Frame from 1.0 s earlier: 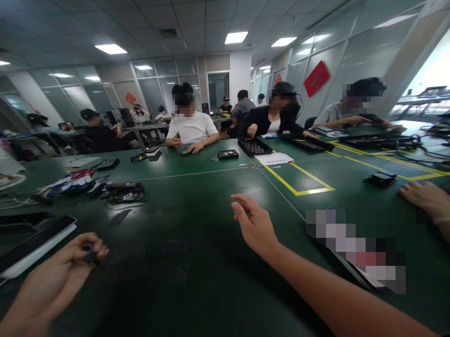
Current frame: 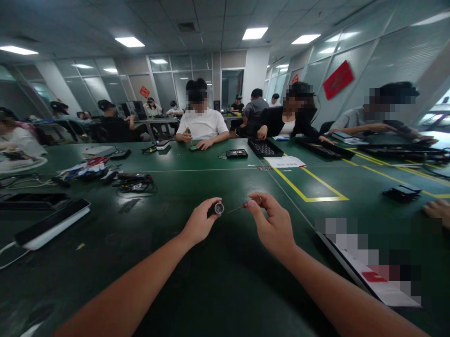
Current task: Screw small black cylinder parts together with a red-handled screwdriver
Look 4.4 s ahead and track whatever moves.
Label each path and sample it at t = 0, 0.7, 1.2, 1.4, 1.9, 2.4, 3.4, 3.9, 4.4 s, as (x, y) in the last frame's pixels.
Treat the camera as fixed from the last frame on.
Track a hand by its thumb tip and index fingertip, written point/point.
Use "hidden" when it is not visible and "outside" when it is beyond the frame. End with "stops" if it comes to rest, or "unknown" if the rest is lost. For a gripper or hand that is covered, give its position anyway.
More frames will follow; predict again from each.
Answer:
red-handled screwdriver: (243, 206) (241, 205) (239, 213) (237, 212) (241, 212) (241, 210) (250, 203) (265, 192) (260, 194)
small round black insert: hidden hidden hidden hidden hidden hidden (243, 225) (243, 225) (255, 217)
left hand: (218, 213)/(223, 201) (224, 216)/(227, 204) (225, 218)/(228, 207) (225, 217)/(228, 206) (225, 218)/(229, 208) (224, 217)/(228, 205) (222, 213)/(224, 202) (230, 211)/(230, 204) (258, 223)/(258, 217)
right hand: (249, 202)/(248, 198) (246, 203)/(247, 199) (243, 207)/(239, 212) (240, 211)/(235, 210) (244, 205)/(238, 202) (245, 204)/(240, 203) (259, 194)/(254, 201) (279, 190)/(272, 191) (275, 192)/(268, 193)

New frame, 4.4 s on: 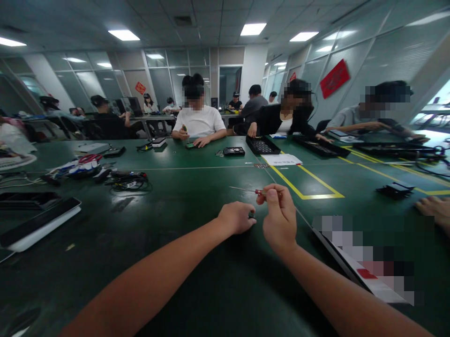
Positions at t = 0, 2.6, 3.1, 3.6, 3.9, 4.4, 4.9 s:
red-handled screwdriver: (256, 192) (246, 196) (247, 196) (235, 205) (228, 205) (240, 212) (236, 207)
black cylinder with silver rim: hidden hidden hidden (76, 232) (176, 203) (214, 212) (214, 212)
right hand: (272, 189)/(264, 191) (256, 189)/(250, 194) (254, 190)/(249, 195) (238, 196)/(236, 203) (231, 203)/(227, 202) (243, 199)/(241, 208) (243, 204)/(240, 202)

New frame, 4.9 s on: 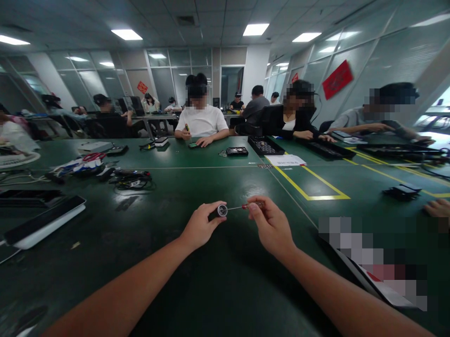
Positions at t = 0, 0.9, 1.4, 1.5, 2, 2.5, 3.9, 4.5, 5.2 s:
right hand: (251, 204)/(247, 202) (249, 206)/(241, 205) (244, 212)/(238, 204) (243, 211)/(240, 202) (244, 212)/(240, 203) (246, 209)/(241, 203) (257, 196)/(254, 205) stops

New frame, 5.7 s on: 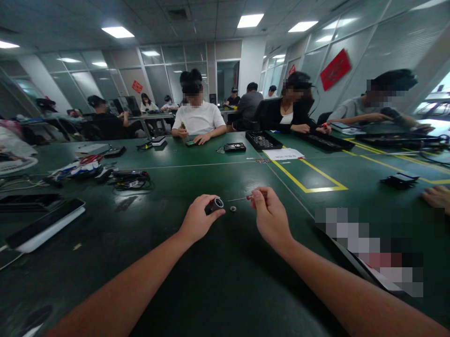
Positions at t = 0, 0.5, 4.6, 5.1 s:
red-handled screwdriver: (248, 198) (257, 192) (243, 198) (239, 216)
left hand: (223, 210)/(220, 200) (230, 203)/(224, 203) unknown
right hand: (257, 191)/(252, 195) (270, 192)/(262, 190) (247, 196)/(244, 196) (236, 205)/(239, 212)

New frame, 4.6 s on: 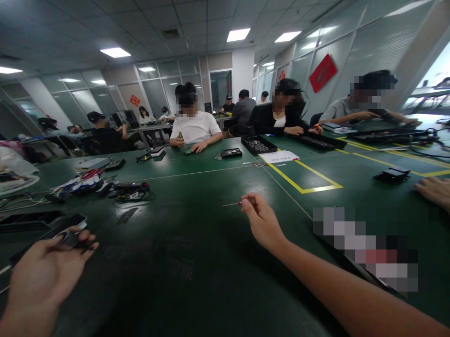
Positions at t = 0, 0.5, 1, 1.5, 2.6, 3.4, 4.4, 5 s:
red-handled screwdriver: (240, 203) (237, 222) (242, 207) (238, 209) (236, 213) (237, 215) (238, 216) (238, 209)
black cylinder with silver rim: hidden (200, 202) (218, 216) stops
right hand: (243, 201)/(241, 201) (233, 211)/(237, 217) (246, 201)/(243, 202) (240, 206)/(238, 205) (239, 206)/(233, 207) (239, 205)/(232, 207) (240, 207)/(235, 204) (240, 203)/(239, 209)

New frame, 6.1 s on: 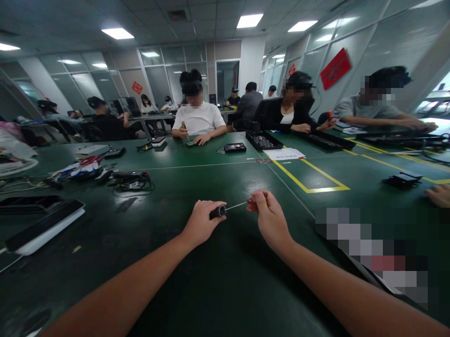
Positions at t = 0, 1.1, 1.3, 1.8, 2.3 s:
black cylinder with silver rim: (219, 212) (215, 207) (208, 197) (214, 205) hidden
left hand: (224, 216)/(226, 205) (222, 211)/(221, 200) (213, 199)/(213, 190) (220, 210)/(221, 205) (218, 215)/(216, 212)

